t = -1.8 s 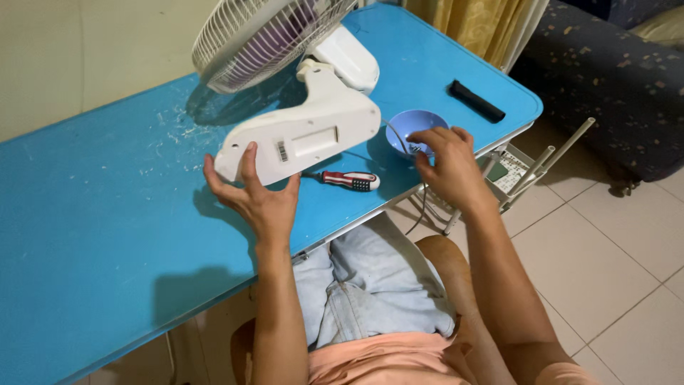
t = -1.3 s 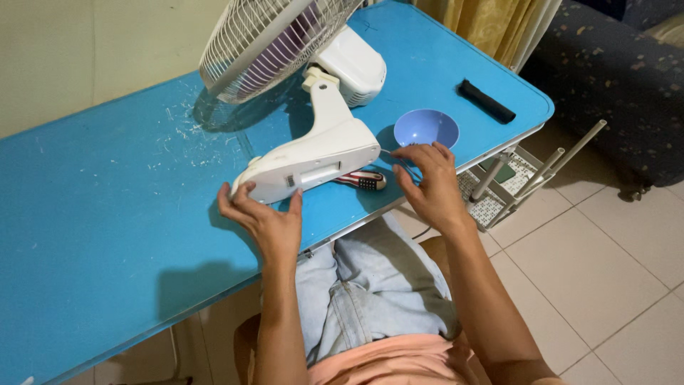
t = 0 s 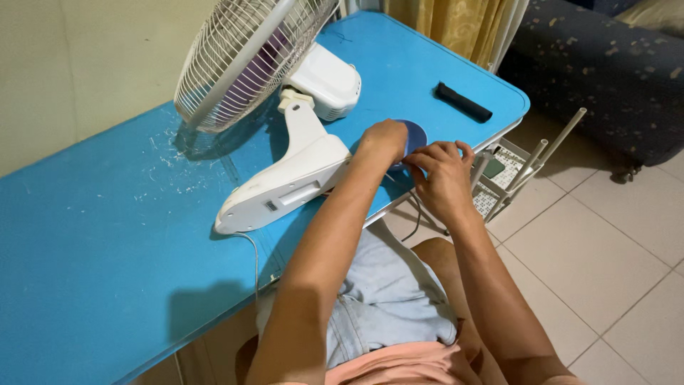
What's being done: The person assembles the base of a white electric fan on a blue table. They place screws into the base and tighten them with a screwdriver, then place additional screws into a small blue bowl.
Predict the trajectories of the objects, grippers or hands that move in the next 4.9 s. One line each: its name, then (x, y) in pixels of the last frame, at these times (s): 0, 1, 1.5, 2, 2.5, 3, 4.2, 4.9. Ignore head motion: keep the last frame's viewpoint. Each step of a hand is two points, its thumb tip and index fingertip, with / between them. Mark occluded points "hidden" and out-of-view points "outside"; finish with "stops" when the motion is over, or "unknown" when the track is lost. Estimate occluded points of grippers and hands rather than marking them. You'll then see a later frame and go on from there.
white electric fan: (295, 104) (295, 104) (295, 104) (295, 104) (278, 113) (283, 108) (284, 99) (284, 89)
small metal screw: hidden hidden (379, 140) (347, 199) (317, 219) (300, 211) (299, 179) (298, 155)
left hand: (393, 153)/(396, 146) (408, 138)/(412, 134) (374, 139)/(377, 135) (340, 200)/(342, 196) (260, 218)/(233, 197) (222, 215)/(215, 196) (279, 201)/(266, 158) (276, 176)/(280, 152)
right hand: (413, 168)/(405, 162) (417, 173)/(408, 169) (403, 158)/(404, 145) (351, 206)/(350, 194) (322, 223)/(321, 217) (305, 216)/(306, 210) (311, 176)/(307, 175) (305, 158)/(307, 154)

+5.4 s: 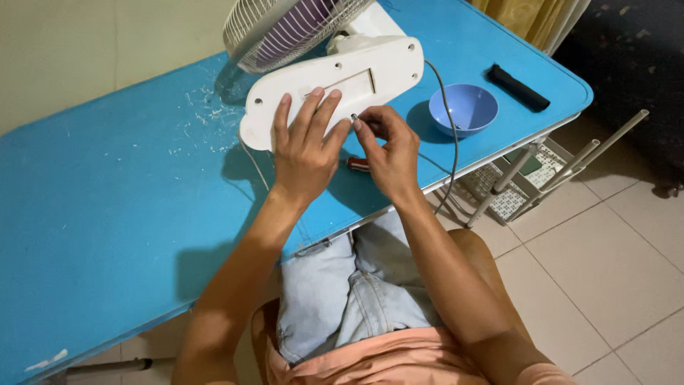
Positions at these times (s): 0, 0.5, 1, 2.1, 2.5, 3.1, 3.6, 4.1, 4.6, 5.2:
white electric fan: (342, 46) (336, 47) (323, 40) (330, 57) (330, 59) (332, 58) (328, 64) (328, 67) (325, 63) (325, 61)
small metal screw: (355, 118) (347, 119) hidden (356, 123) (355, 126) (353, 127) (350, 128) stops
left hand: (340, 130)/(343, 124) (340, 125)/(339, 119) (335, 112)/(334, 100) (354, 149)/(346, 135) (354, 148)/(348, 137) (351, 144)/(343, 133) (347, 137)/(339, 128) (347, 139)/(334, 128) (342, 134)/(330, 124) (342, 132)/(331, 122)
right hand: (357, 123)/(362, 118) (350, 121)/(353, 117) (345, 101)/(348, 101) (362, 126)/(365, 122) (361, 128)/(362, 123) (359, 128)/(361, 123) (356, 132)/(363, 125) (358, 136)/(368, 130) (353, 135)/(354, 128) (359, 136)/(352, 129)

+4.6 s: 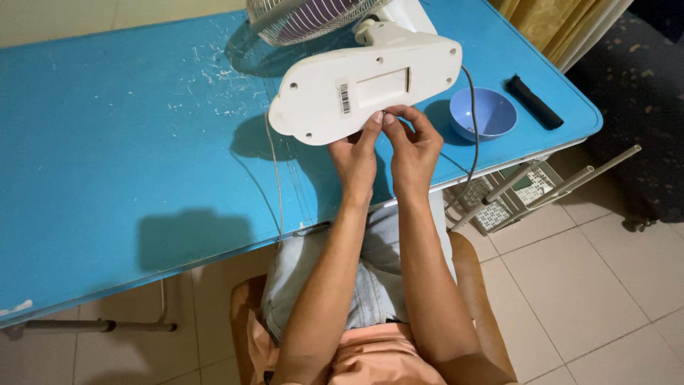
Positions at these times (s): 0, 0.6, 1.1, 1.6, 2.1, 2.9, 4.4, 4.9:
white electric fan: (369, 35) (370, 33) (371, 30) (372, 34) (373, 33) (372, 34) (390, 33) (391, 31)
flag-patterned screwdriver: hidden hidden hidden hidden (416, 156) (429, 176) (485, 161) (493, 161)
left hand: (377, 116)/(364, 103) (379, 113)/(366, 101) (374, 112)/(359, 97) (370, 111)/(353, 94) (373, 114)/(353, 94) (375, 114)/(358, 97) (383, 114)/(360, 96) (384, 114)/(367, 99)
right hand: (388, 118)/(390, 112) (395, 121)/(388, 112) (408, 116)/(404, 107) (359, 104)/(358, 83) (400, 157)/(406, 154) (424, 183)/(409, 171) (441, 184)/(440, 161) (451, 193)/(454, 163)

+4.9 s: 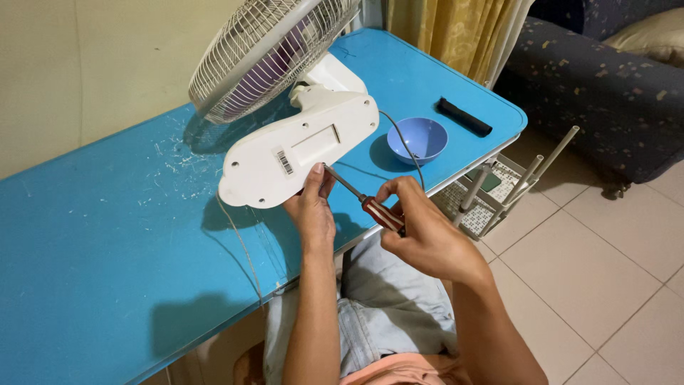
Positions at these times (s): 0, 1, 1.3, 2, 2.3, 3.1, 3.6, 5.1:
flag-patterned screwdriver: (373, 207) (369, 202) (372, 206) (388, 186) (384, 195) (387, 189) (376, 178) (370, 187)
left hand: (317, 167)/(302, 157) (319, 167)/(303, 158) (318, 168)/(303, 158) (319, 169)/(299, 158) (307, 171)/(300, 158) (310, 168)/(305, 155) (309, 170)/(305, 156) (269, 175)/(306, 160)
right hand: (384, 227)/(380, 199) (376, 215)/(368, 202) (391, 243)/(386, 207) (414, 202)/(425, 182) (416, 222)/(428, 196) (421, 199)/(435, 174) (417, 181)/(432, 152) (398, 199)/(412, 167)

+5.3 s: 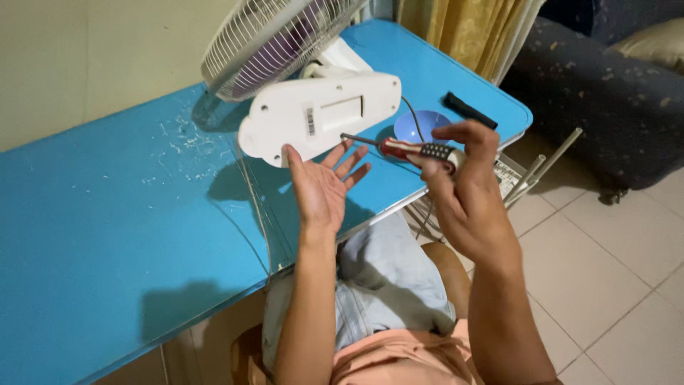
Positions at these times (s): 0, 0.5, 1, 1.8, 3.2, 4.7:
white electric fan: (314, 73) (311, 67) (314, 72) (305, 79) stops
flag-patterned screwdriver: (398, 149) (393, 154) (398, 160) (386, 169) (375, 175) (379, 174)
left hand: (282, 147)/(322, 134) (281, 150)/(321, 135) (282, 153)/(322, 141) (285, 156)/(328, 137) (298, 146)/(301, 137) (293, 145)/(297, 137)
right hand: (428, 160)/(450, 127) (435, 173)/(443, 152) (436, 175)/(450, 153) (411, 195)/(426, 168) (399, 195)/(404, 178) (407, 200)/(427, 177)

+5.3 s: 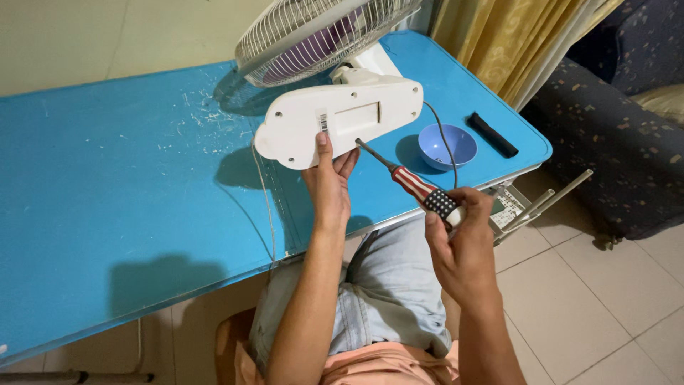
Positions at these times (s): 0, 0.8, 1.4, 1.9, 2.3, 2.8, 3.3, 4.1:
right hand: (433, 208)/(459, 191) (405, 218)/(418, 194) (408, 213)/(428, 195) (417, 207)/(444, 190) (427, 200)/(454, 190) stops

